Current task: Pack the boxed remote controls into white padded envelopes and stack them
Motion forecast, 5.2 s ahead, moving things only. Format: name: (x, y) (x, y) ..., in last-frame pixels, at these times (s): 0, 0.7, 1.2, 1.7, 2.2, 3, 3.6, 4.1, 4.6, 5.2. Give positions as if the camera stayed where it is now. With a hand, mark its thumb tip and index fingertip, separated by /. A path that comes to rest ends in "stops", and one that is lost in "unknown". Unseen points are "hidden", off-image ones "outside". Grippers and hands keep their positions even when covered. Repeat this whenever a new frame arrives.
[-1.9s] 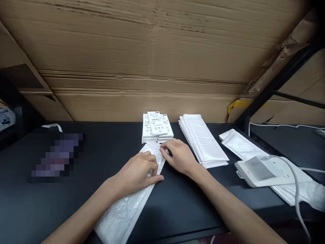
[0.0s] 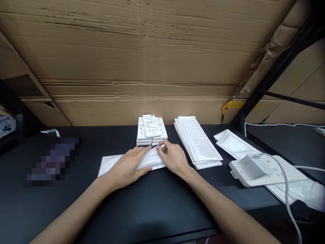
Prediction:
white padded envelope: (135, 163) (138, 158) (137, 158) (127, 166) (127, 166) (126, 166) (126, 166) (125, 166) (121, 167) (120, 171)
white remote control box: (151, 125) (151, 125) (151, 125) (151, 125) (151, 125) (151, 125) (151, 125) (150, 126) (153, 131) (159, 135)
right hand: (159, 147)/(159, 147) (163, 142)/(162, 143) (162, 142)/(162, 143) (155, 148)/(154, 148) (155, 148)/(154, 148) (154, 149)/(153, 150) (154, 149)/(153, 150) (151, 138)/(152, 128) (143, 133)/(154, 121) (163, 132)/(171, 121)

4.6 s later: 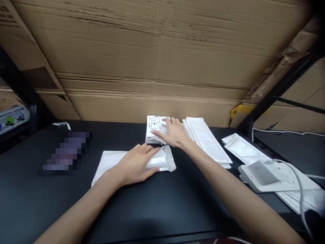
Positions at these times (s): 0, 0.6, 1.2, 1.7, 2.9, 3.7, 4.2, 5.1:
white padded envelope: (133, 163) (132, 167) (132, 169) (131, 169) (131, 169) (133, 167) (137, 168) (147, 163)
white remote control box: (161, 130) (167, 135) (177, 148) (176, 150) (169, 155) hidden hidden hidden
right hand: (154, 131)/(164, 120) (173, 131)/(180, 121) (185, 146)/(195, 134) (183, 148)/(190, 135) (171, 151)/(175, 143) (165, 155)/(165, 150) (165, 166)/(169, 163) (172, 157)/(171, 157)

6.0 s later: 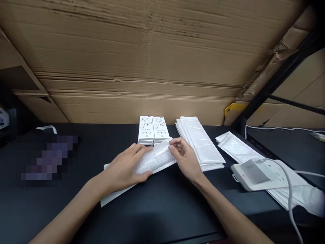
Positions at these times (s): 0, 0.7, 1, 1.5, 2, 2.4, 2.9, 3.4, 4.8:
white padded envelope: (140, 167) (97, 150) (98, 149) (95, 146) stops
white padded envelope: (201, 140) (199, 139) (197, 140) (168, 147) (163, 155) (153, 179) (144, 184) (142, 179) (141, 173)
left hand: (148, 170)/(153, 149) (112, 135)/(100, 130) (116, 136)/(110, 137) (114, 137)/(108, 137) (137, 144)/(138, 140) (149, 165)/(155, 160) (153, 174)/(157, 165) (149, 168)/(156, 161) (145, 163)/(153, 158)
right hand: (171, 146)/(170, 144) (194, 136)/(202, 131) (195, 140)/(201, 134) (167, 148)/(172, 136) (162, 154)/(160, 149) (160, 158)/(156, 158) (166, 153)/(167, 149) stops

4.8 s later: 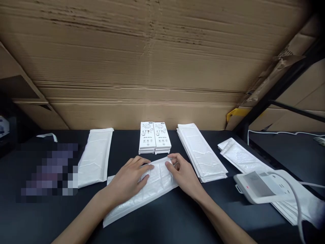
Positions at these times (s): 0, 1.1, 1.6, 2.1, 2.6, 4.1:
white padded envelope: (142, 186) (147, 172) (139, 172) (134, 176) (126, 178) (130, 180)
white remote control box: (162, 135) (162, 135) (162, 135) (162, 135) (164, 137) (180, 161)
left hand: (147, 174)/(155, 169) (154, 182)/(157, 160) (146, 180)/(156, 161) (155, 181)/(158, 162) (151, 180)/(153, 162) (155, 181)/(156, 159)
right hand: (168, 162)/(168, 158) (173, 157)/(171, 155) (168, 161)/(166, 160) (171, 150)/(170, 146) (157, 151)/(161, 135) (190, 156)/(200, 144)

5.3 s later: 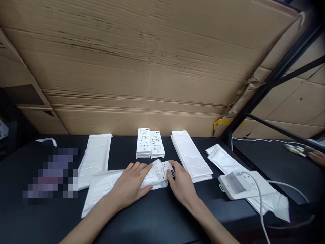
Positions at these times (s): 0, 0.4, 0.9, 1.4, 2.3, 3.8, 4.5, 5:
white padded envelope: (126, 184) (126, 183) (127, 182) (127, 183) (131, 186) (132, 190) (124, 199) (111, 179)
left hand: (151, 184)/(153, 166) (151, 184)/(154, 165) (150, 184)/(153, 166) (151, 185)/(153, 168) (154, 189)/(157, 170) (156, 189)/(163, 166) (131, 190)/(132, 168) unknown
right hand: (171, 169)/(169, 162) (174, 170)/(173, 163) (172, 173)/(169, 167) (168, 177)/(166, 169) (164, 184)/(162, 176) (159, 189)/(158, 188) (185, 156)/(187, 151) (190, 157)/(196, 149)

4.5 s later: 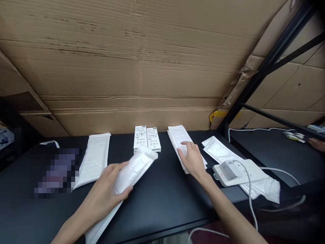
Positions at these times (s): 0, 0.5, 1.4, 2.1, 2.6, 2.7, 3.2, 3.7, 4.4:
white padded envelope: (121, 190) (109, 174) (96, 155) (96, 156) (97, 157) (97, 157) stops
white padded envelope: (185, 146) (186, 147) (163, 165) (163, 167) (163, 167) (163, 169) (159, 182) (149, 182) (143, 178)
right hand: (179, 149)/(181, 145) (185, 150)/(190, 142) (164, 174)/(164, 163) (164, 178)/(160, 171) (164, 179)/(160, 172) (163, 179)/(160, 173) (165, 182)/(159, 179) (166, 174)/(164, 166) (167, 169)/(166, 161)

